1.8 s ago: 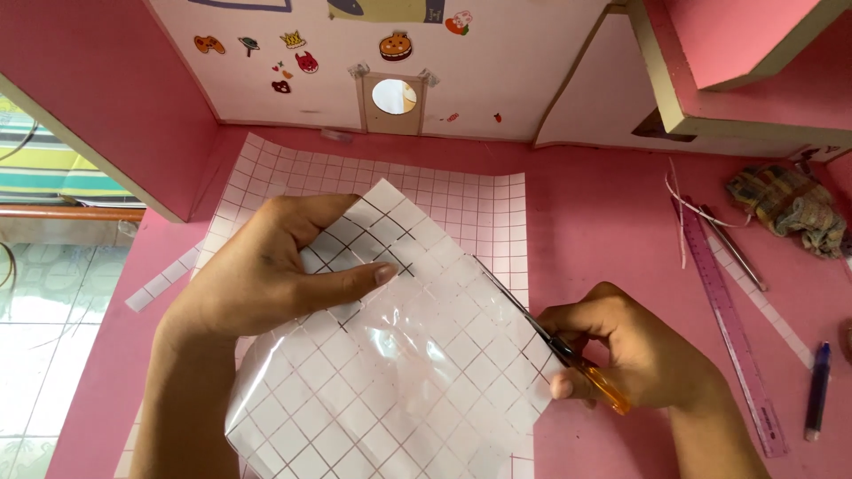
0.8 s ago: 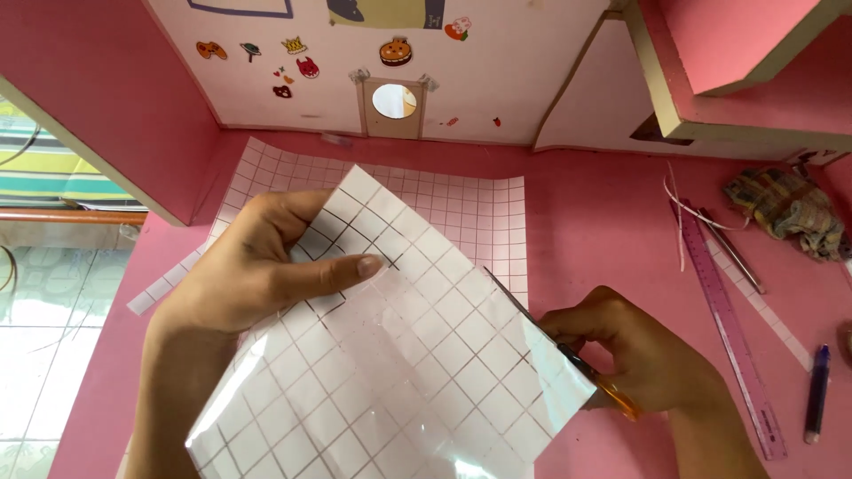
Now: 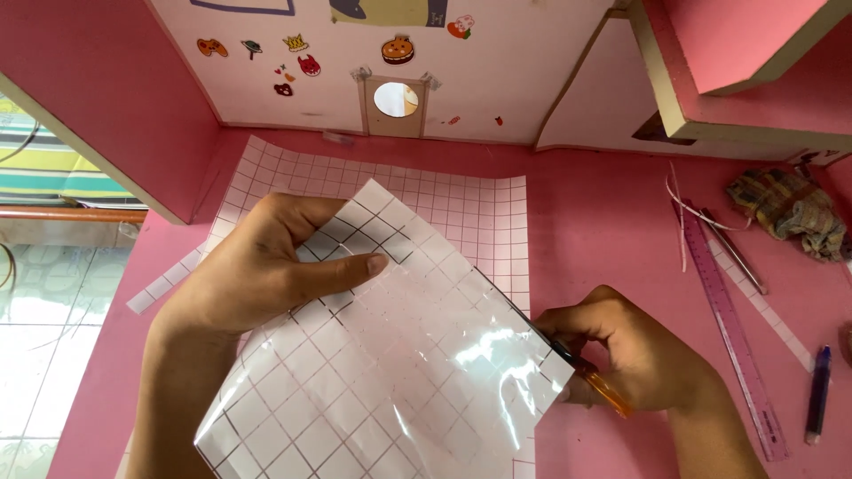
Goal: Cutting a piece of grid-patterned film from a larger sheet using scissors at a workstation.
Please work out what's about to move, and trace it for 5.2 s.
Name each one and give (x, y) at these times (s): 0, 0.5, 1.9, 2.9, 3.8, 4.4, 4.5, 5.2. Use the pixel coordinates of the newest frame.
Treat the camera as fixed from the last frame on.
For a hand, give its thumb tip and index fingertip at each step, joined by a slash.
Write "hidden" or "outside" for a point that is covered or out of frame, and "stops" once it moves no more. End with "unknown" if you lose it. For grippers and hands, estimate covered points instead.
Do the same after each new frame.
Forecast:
orange-and-black-handled scissors: (556, 346) (554, 344) (561, 348) (542, 331) (549, 314) (551, 315) (550, 312) (579, 356)
small piece of glossy grid-patterned film: (386, 354) (393, 357) (403, 357) (406, 359) (392, 346) (383, 356) stops
left hand: (382, 261)/(379, 273) (394, 268)/(396, 278) (397, 284)/(391, 284) (395, 296)/(389, 291) (376, 271)/(371, 264) (376, 276)/(375, 274) (378, 279)/(377, 277) (370, 278)/(374, 267)
right hand: (538, 395)/(517, 347) (536, 382)/(522, 372) (529, 384)/(513, 371) (532, 387)/(527, 380) (537, 353)/(507, 322) (545, 334)/(519, 289) (550, 333)/(520, 283) (570, 411)/(537, 363)

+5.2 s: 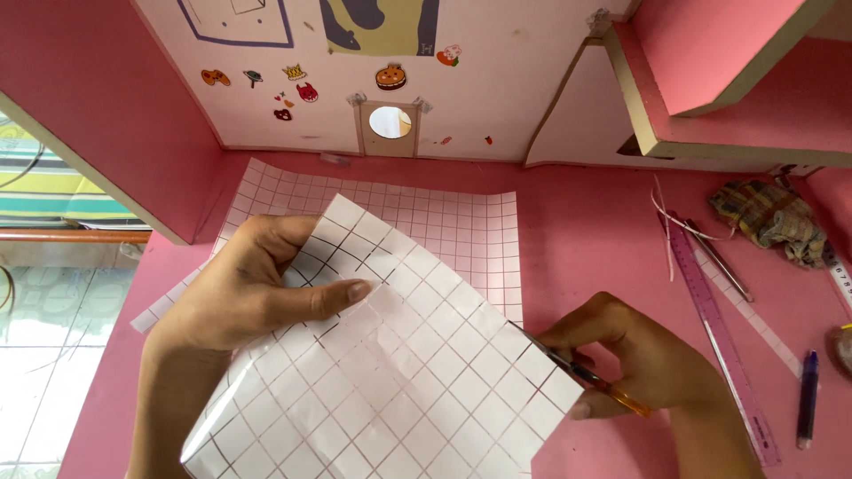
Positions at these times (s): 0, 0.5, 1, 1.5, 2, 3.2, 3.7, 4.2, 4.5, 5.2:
orange-and-black-handled scissors: (564, 363) (555, 361) (549, 355) (551, 353) (549, 354) (545, 352) stops
small piece of glossy grid-patterned film: (377, 366) (388, 372) (401, 374) stops
left hand: (366, 292)/(369, 283) (384, 297)/(385, 296) (397, 304)/(388, 306) (396, 313)/(383, 310) stops
right hand: (556, 415)/(526, 371) (535, 400)/(514, 377) (526, 380)/(507, 371) (524, 377)/(511, 368) (532, 373)/(511, 370) (526, 377)/(511, 372) (534, 373)/(512, 371) (527, 376)/(515, 376) (528, 376)/(514, 376) (521, 383)/(512, 378)

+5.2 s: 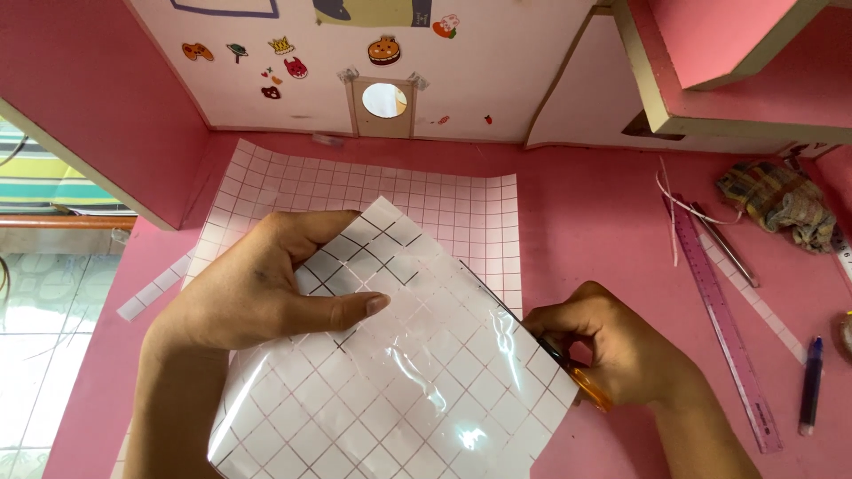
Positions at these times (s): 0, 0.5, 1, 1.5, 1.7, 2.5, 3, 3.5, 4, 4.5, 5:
right hand: (520, 373)/(510, 367) (520, 373)/(512, 369) (530, 366)/(515, 371) (526, 367)/(510, 367) (526, 366)/(508, 368) (533, 362)/(512, 369) (526, 364)/(510, 369) (527, 364)/(509, 368) (526, 364)/(513, 371) (539, 364)/(512, 369) (551, 357)/(521, 373)

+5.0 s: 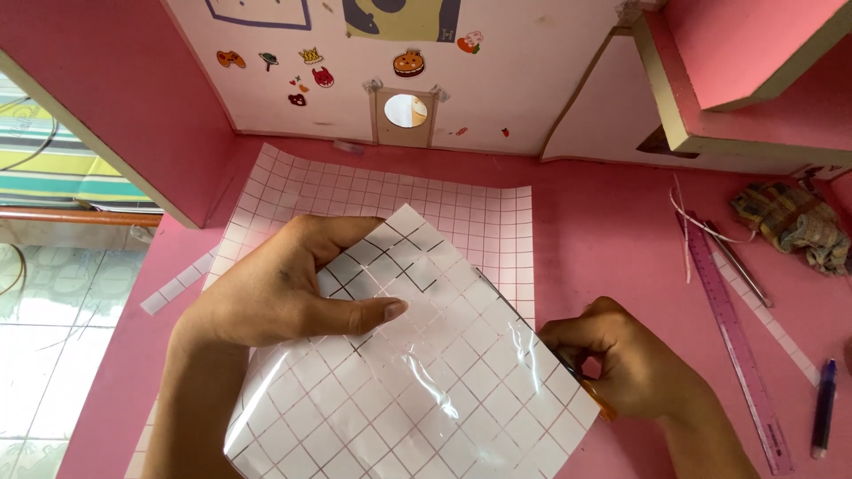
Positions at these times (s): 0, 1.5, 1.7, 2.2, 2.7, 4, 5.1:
left hand: (402, 310)/(403, 296) (413, 314)/(415, 301) (412, 315)/(418, 298) (412, 313)/(415, 301) (413, 315)/(415, 301) (417, 318)/(421, 303) (419, 320)/(429, 304)
right hand: (566, 367)/(537, 380) (582, 366)/(531, 375) (584, 370)/(540, 378) (551, 355)/(534, 375) (583, 371)/(536, 377) (551, 358)/(524, 375) (530, 372)/(520, 372)

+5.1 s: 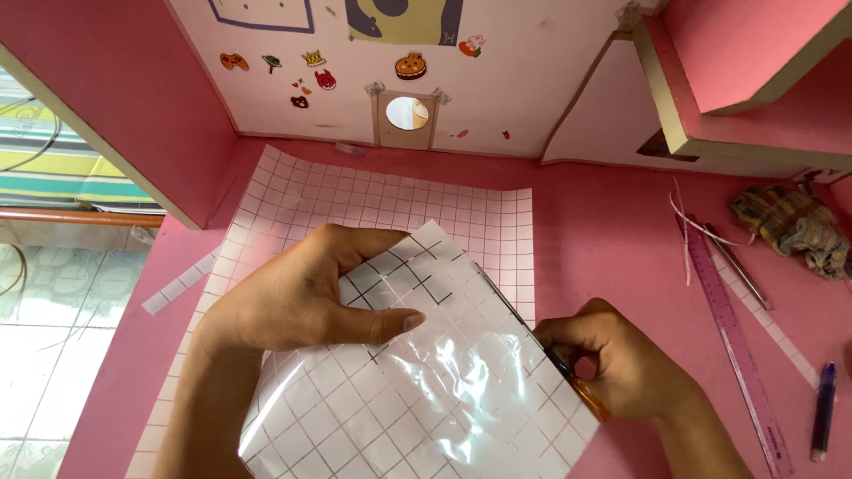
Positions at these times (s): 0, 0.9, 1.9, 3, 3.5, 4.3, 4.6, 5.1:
orange-and-black-handled scissors: (547, 349) (547, 348) (547, 348) (545, 345) (545, 345) (546, 347) (546, 346) (550, 290)
right hand: (531, 373)/(521, 374) (526, 377)/(519, 377) (566, 370)/(526, 370) (583, 369)/(534, 374) (565, 369)/(538, 378) (580, 370)/(524, 367) (577, 367)/(528, 371) (533, 312)/(526, 313)

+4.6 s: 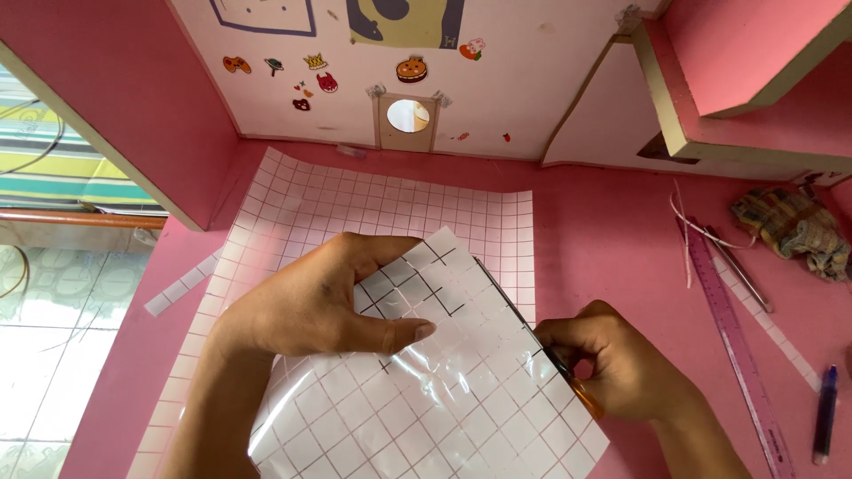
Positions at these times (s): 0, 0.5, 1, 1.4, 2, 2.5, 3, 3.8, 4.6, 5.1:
orange-and-black-handled scissors: (546, 347) (550, 291) (573, 262) (550, 212) (498, 270) (480, 336) (500, 314) (451, 327) (427, 346) (427, 342)
small piece of glossy grid-patterned film: (430, 386) (431, 375) (458, 364) (470, 411) (327, 294) (330, 313) (344, 355) (283, 266) (265, 285) (258, 293)
left hand: (432, 331)/(432, 315) (429, 318)/(427, 306) (424, 307)/(439, 290) (453, 350)/(446, 340) (291, 170)/(267, 140) (376, 377)/(389, 380) (453, 399)/(460, 436) (384, 241)/(392, 290) (395, 277)/(377, 352) (401, 281)/(374, 354)
right hand: (576, 368)/(528, 372) (533, 313)/(526, 314) (560, 279)/(540, 280) (503, 284)/(497, 231) (460, 312)/(464, 279) (418, 362)/(432, 336) (500, 302)/(476, 347) (424, 350)/(416, 326) (405, 407)/(393, 353) (405, 399)/(398, 366)

